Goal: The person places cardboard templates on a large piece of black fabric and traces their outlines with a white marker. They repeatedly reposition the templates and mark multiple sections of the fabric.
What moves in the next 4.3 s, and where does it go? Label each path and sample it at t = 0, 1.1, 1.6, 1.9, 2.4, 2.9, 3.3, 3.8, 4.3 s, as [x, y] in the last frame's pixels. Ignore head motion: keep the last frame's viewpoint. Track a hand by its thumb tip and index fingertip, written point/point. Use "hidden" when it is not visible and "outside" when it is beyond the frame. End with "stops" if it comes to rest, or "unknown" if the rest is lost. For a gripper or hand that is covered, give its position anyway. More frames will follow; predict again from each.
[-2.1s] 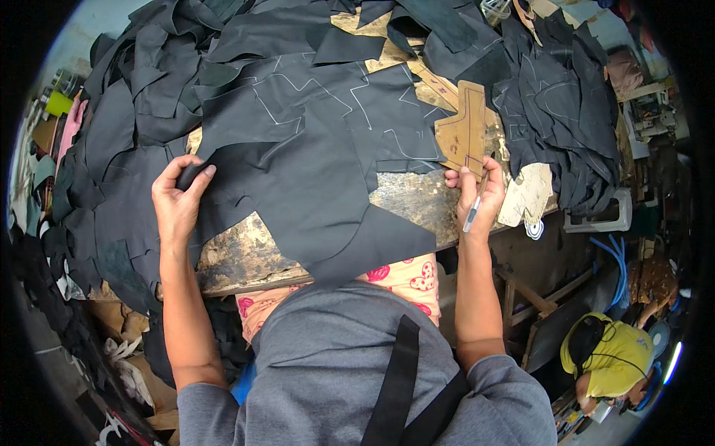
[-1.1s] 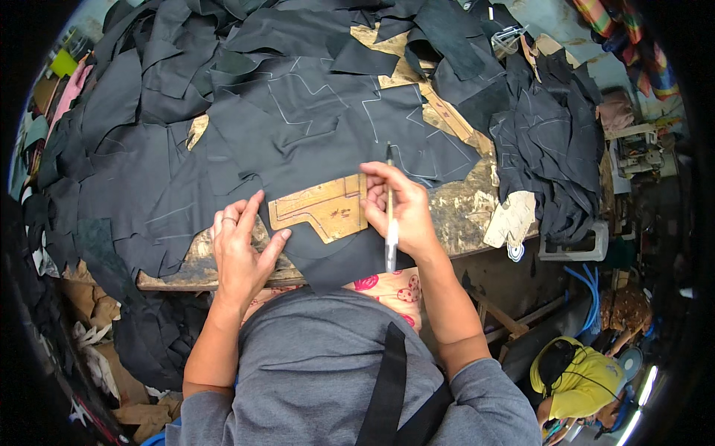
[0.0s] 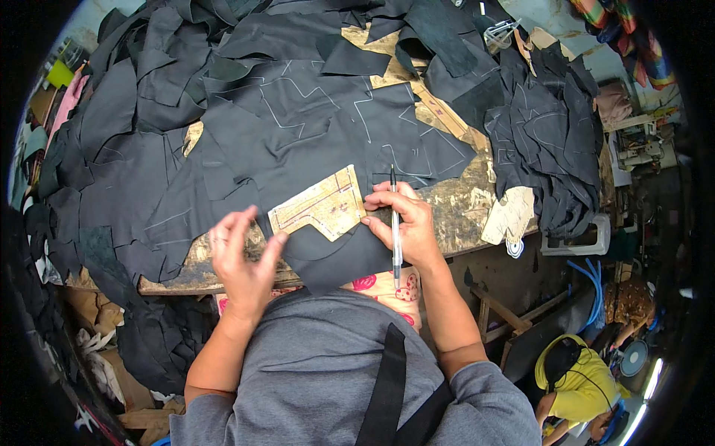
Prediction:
clear marking pen: [395, 226] [373, 204] [325, 219] [303, 197] [401, 158] [402, 173] [365, 235] [370, 229] [422, 223]
left hand: [286, 237]/[262, 208] [367, 284]/[345, 227] [367, 283]/[358, 237] [368, 282]/[358, 234] [369, 284]/[344, 222] [357, 277]/[340, 222] [340, 185]/[337, 170] [332, 182]/[329, 202] [333, 202]/[330, 175]
right hand: [366, 220]/[370, 200] [334, 207]/[325, 202] [288, 241]/[292, 231] [273, 219]/[282, 218] [358, 159]/[361, 163] [361, 168]/[365, 168] [318, 246]/[319, 241] [330, 231]/[335, 226] [379, 207]/[384, 200]

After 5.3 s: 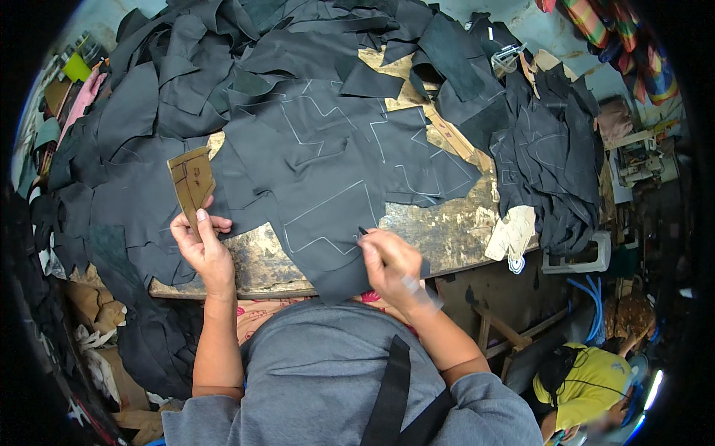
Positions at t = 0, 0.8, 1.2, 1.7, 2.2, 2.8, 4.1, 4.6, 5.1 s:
L-shaped cardboard template: [192, 182] [365, 253] [405, 189] [358, 179] [317, 218] [317, 219] [339, 168] [306, 223] [312, 215]
clear marking pen: [400, 273] [420, 284] [432, 163] [407, 172] [356, 249] [387, 239] [410, 195] [363, 223] [361, 220]
left hand: [200, 209]/[196, 213] [350, 302]/[351, 291] [327, 214]/[320, 191] [308, 205]/[297, 192] [289, 214]/[283, 199] [299, 220]/[296, 193] [308, 217]/[300, 185] [264, 206]/[249, 201] [256, 213]/[269, 203]
right hand: [361, 246]/[362, 238] [375, 273]/[389, 230] [413, 164]/[413, 130] [371, 172]/[379, 137] [343, 227]/[350, 224] [352, 232]/[359, 215] [377, 183]/[384, 155] [335, 209]/[343, 193] [336, 204]/[349, 188]

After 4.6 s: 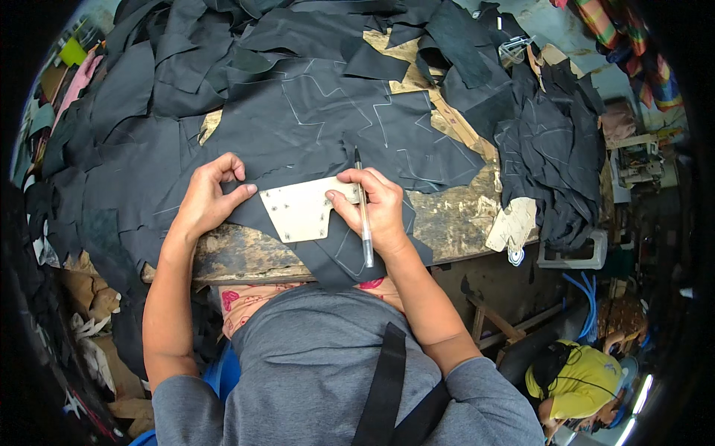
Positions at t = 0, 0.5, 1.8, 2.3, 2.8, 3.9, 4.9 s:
clear marking pen: [363, 207] [361, 205] [376, 207] [401, 196] [305, 191] [327, 150] [399, 163]
left hand: [261, 188]/[246, 183] [252, 195]/[267, 185] [267, 209]/[261, 190] [368, 244]/[339, 190] [348, 238]/[355, 189] [375, 253]/[335, 208] [313, 212]/[339, 188]
right hand: [335, 192]/[343, 175] [336, 187]/[350, 171] [359, 188]/[363, 179] [372, 162]/[368, 154] [284, 226]/[289, 215] [284, 171]/[290, 170] [365, 163]/[368, 165]

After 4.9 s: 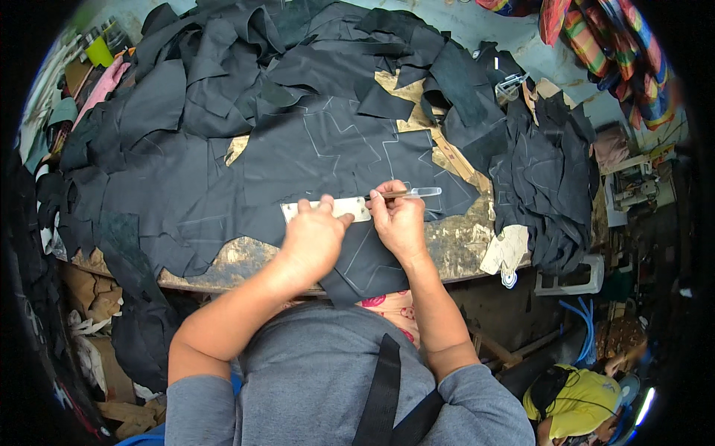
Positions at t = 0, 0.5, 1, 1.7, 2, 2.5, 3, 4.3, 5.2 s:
L-shaped cardboard template: [323, 214] [323, 214] [323, 214] [323, 214] [323, 214] [323, 214] [323, 214] [291, 261] [269, 231]
clear marking pen: [403, 194] [369, 228] [363, 205] [345, 262] [384, 251] [376, 243] [402, 203] [369, 235] [401, 256]
left hand: [325, 235]/[349, 215] [318, 227]/[346, 210] [313, 223]/[343, 207] [317, 229]/[346, 210] [317, 229]/[345, 210] [315, 229]/[344, 210] [315, 227]/[345, 211] [303, 289]/[302, 273] [257, 251]/[247, 216]
right hand: [373, 193]/[376, 195] [365, 218]/[373, 219] [358, 213]/[368, 217] [311, 253]/[314, 250] [336, 250]/[337, 247] [342, 248]/[344, 247] [370, 216]/[373, 214] [330, 237]/[334, 239] [385, 236]/[398, 224]

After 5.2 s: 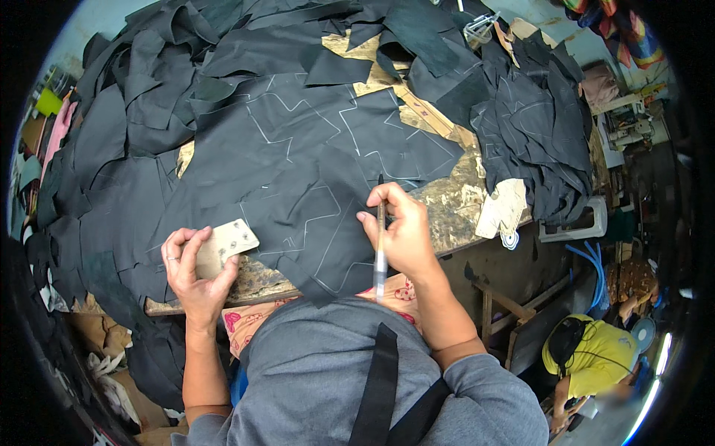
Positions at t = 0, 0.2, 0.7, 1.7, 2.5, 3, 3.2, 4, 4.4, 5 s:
L-shaped cardboard template: [221, 246] [242, 230] [250, 208] [223, 231] [314, 239] [312, 231] stops
clear marking pen: [381, 237] [422, 234] [365, 202] [397, 234] [371, 235] [371, 237] [377, 237] [389, 232] [398, 241] [404, 237]
large black fabric piece with traced outlines: [304, 175] [304, 175] [309, 158] [312, 134] stops
left hand: [228, 261]/[206, 229] [256, 244]/[228, 193] [262, 215]/[243, 201] [245, 239]/[218, 215] [294, 260]/[277, 224] [327, 280]/[325, 245] [326, 279]/[326, 245] [311, 273]/[326, 248] stops
right hand: [360, 217]/[371, 202] [386, 223]/[401, 205] [368, 176]/[370, 170] [378, 219]/[391, 206] [341, 225]/[360, 203] [348, 219]/[363, 203] [355, 216]/[363, 202] [368, 201]/[377, 192] [378, 215]/[395, 209] [384, 209]/[400, 208]

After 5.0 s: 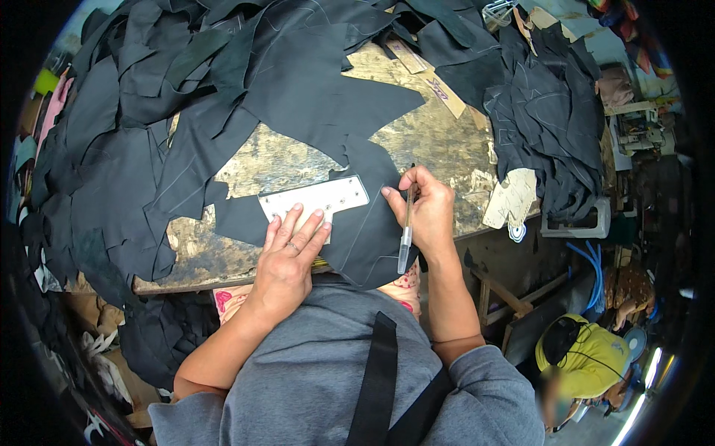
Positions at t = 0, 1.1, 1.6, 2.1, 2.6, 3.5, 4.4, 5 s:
clear marking pen: [408, 221] [410, 223] [409, 221] [410, 221] [410, 222] [309, 196] [400, 163] [398, 152]
left hand: [302, 255]/[326, 227] [303, 255]/[329, 227] [305, 253]/[329, 227] [308, 256]/[332, 227] [306, 255]/[331, 225] [352, 270]/[349, 245] [353, 248]/[339, 210] [343, 246]/[338, 211]
right hand: [388, 189]/[405, 189] [388, 190]/[406, 191] [389, 189]/[407, 190] [391, 193]/[406, 191] [392, 193]/[407, 192] [286, 240]/[294, 233] [354, 172]/[357, 173] [355, 169]/[356, 170]

